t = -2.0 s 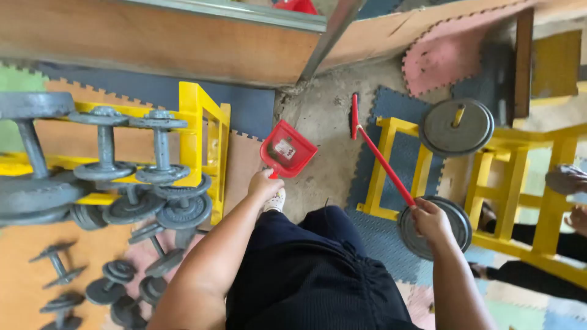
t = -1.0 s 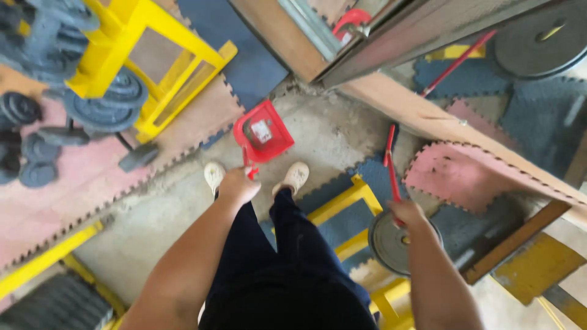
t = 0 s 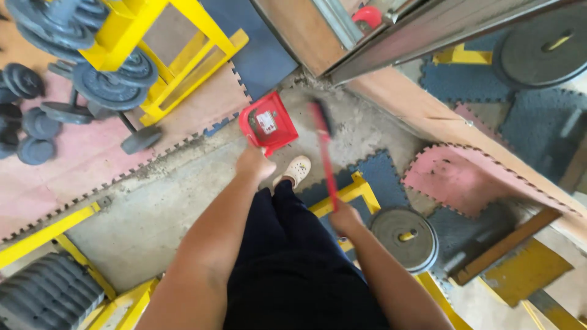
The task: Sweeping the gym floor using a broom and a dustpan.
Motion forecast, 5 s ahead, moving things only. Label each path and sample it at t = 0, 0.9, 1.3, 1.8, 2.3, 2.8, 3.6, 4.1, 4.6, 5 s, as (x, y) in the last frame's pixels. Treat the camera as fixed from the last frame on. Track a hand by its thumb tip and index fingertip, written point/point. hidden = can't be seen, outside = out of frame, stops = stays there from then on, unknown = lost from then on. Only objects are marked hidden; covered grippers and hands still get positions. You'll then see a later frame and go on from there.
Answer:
red long-handled dustpan: (268, 125) (262, 129) (257, 129) (220, 162) (207, 166) (207, 168) (206, 174) (201, 180) (197, 182) (188, 186)
red broom with black bristles: (327, 163) (352, 150) (331, 159) (293, 151) (288, 122) (277, 157) (312, 166) (324, 192) (265, 215) (303, 178)
left hand: (268, 165)/(265, 154) (264, 161)/(263, 150) (261, 159)/(260, 153) (214, 206)/(213, 199) (205, 214)/(204, 207) (218, 212)/(217, 205) (211, 218)/(212, 206) (196, 220)/(198, 212) (206, 215)/(207, 209) (182, 227)/(181, 222)
right hand: (335, 212)/(334, 198) (347, 189)/(351, 190) (370, 219)/(371, 199) (314, 198)/(314, 182) (316, 166)/(317, 145) (310, 201)/(307, 179) (318, 214)/(323, 205) (363, 265)/(366, 249) (285, 265)/(289, 258) (337, 237)/(342, 214)

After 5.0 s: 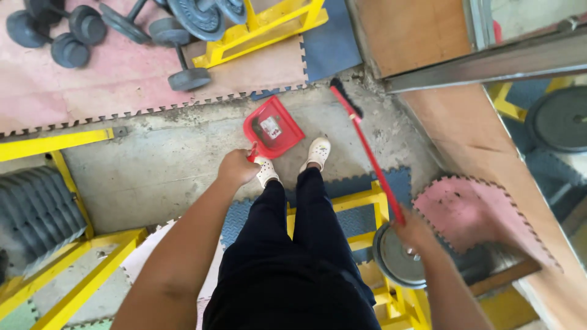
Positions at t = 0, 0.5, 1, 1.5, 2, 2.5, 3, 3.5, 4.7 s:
red long-handled dustpan: (272, 129) (274, 129) (261, 138) (221, 134) (197, 134) (183, 130) (182, 130) (183, 131) (179, 153)
red broom with black bristles: (372, 159) (313, 155) (397, 153) (375, 132) (272, 167) (315, 149) (304, 168) (251, 166) (250, 160)
left hand: (256, 168)/(251, 164) (275, 154)/(270, 151) (237, 177)/(231, 164) (214, 156)/(210, 153) (189, 133)/(187, 136) (188, 159)/(189, 153) (192, 158)/(194, 154) (197, 158)/(188, 154) (192, 183)/(188, 178)
right hand: (395, 221)/(402, 202) (351, 201)/(348, 179) (434, 188)/(430, 187) (386, 167)/(389, 157) (311, 218)/(308, 194) (313, 197)/(313, 189) (325, 219)/(332, 199) (260, 206)/(265, 195) (304, 185)/(303, 175)

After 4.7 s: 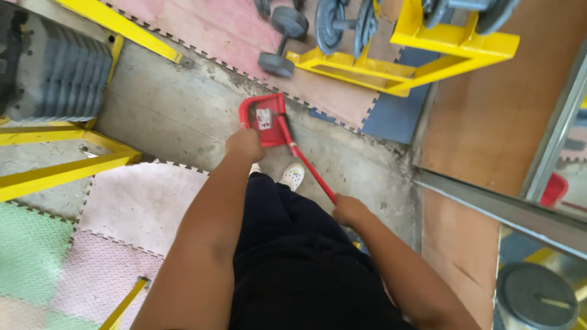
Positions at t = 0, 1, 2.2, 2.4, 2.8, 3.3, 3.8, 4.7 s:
red long-handled dustpan: (264, 120) (152, 108) (106, 96) (100, 94) (105, 106) (111, 101) (96, 94) (94, 93)
red broom with black bristles: (305, 162) (339, 180) (248, 142) (176, 134) (141, 103) (92, 51) (135, 70) (135, 44)
left hand: (257, 150)/(254, 143) (127, 150)/(130, 133) (84, 137)/(86, 128) (87, 136)/(91, 127) (86, 162)/(88, 153) (127, 154)/(130, 151) (115, 124)/(120, 125) (115, 127)/(121, 129)
right hand: (338, 211)/(339, 202) (333, 203)/(339, 203) (247, 185)/(252, 185) (198, 177)/(207, 167) (175, 147)/(187, 126) (131, 61)/(126, 55) (189, 62)/(179, 55) (180, 37)/(171, 29)

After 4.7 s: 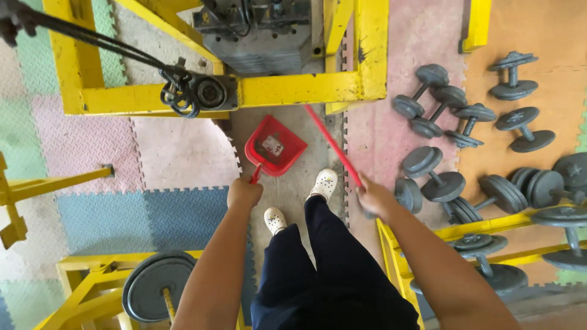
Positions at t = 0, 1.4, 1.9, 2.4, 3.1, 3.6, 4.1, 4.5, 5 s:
red long-handled dustpan: (274, 147) (244, 192) (230, 204) (217, 206) (225, 205) (226, 209) (229, 252) (226, 295) (228, 295)
red broom with black bristles: (332, 143) (336, 212) (292, 225) (262, 167) (283, 198) (254, 155) (284, 227) (269, 211) (289, 289)
left hand: (256, 188)/(256, 183) (227, 246)/(229, 240) (228, 248)/(229, 241) (221, 259)/(223, 252) (248, 247)/(245, 239) (247, 250)/(244, 245) (245, 304)/(243, 290) outside outside/(242, 325)
right hand: (359, 188)/(361, 170) (368, 279)/(369, 253) (302, 277)/(302, 254) (295, 209)/(293, 184) (339, 219)/(327, 201) (287, 187)/(289, 173) (340, 265)/(335, 248) (292, 240)/(294, 229) (343, 326)/(336, 300)

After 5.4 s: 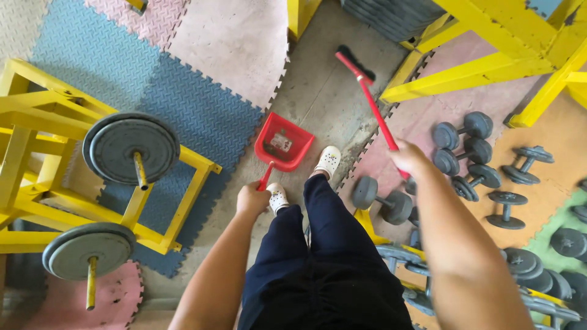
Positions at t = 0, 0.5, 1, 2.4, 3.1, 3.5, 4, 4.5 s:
red long-handled dustpan: (283, 143) (289, 142) (333, 117) outside outside outside outside outside
red broom with black bristles: (376, 112) (340, 169) (377, 197) outside outside outside outside outside
left hand: (267, 192)/(265, 184) (287, 164)/(283, 173) (271, 157)/(276, 139) (572, 123)/(565, 114) outside outside outside outside
right hand: (387, 153)/(385, 142) (375, 210)/(363, 198) (379, 250)/(379, 251) outside outside outside outside outside

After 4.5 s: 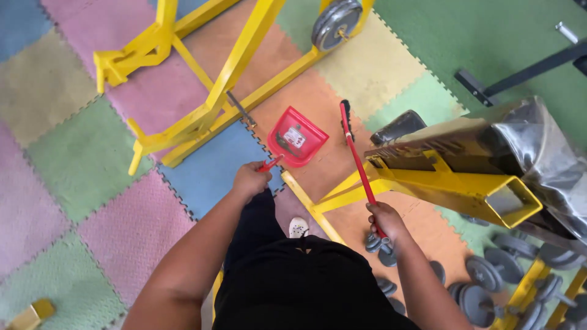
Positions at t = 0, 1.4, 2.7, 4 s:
red long-handled dustpan: (296, 138) (287, 82) (274, 132) (225, 142)
red broom with black bristles: (360, 167) (309, 130) (310, 258) (216, 209)
left hand: (270, 175)/(269, 165) (261, 101)/(261, 100) (206, 132)/(213, 124) (187, 153)/(194, 149)
right hand: (368, 205)/(367, 207) (295, 163)/(303, 166) outside (167, 228)/(183, 230)

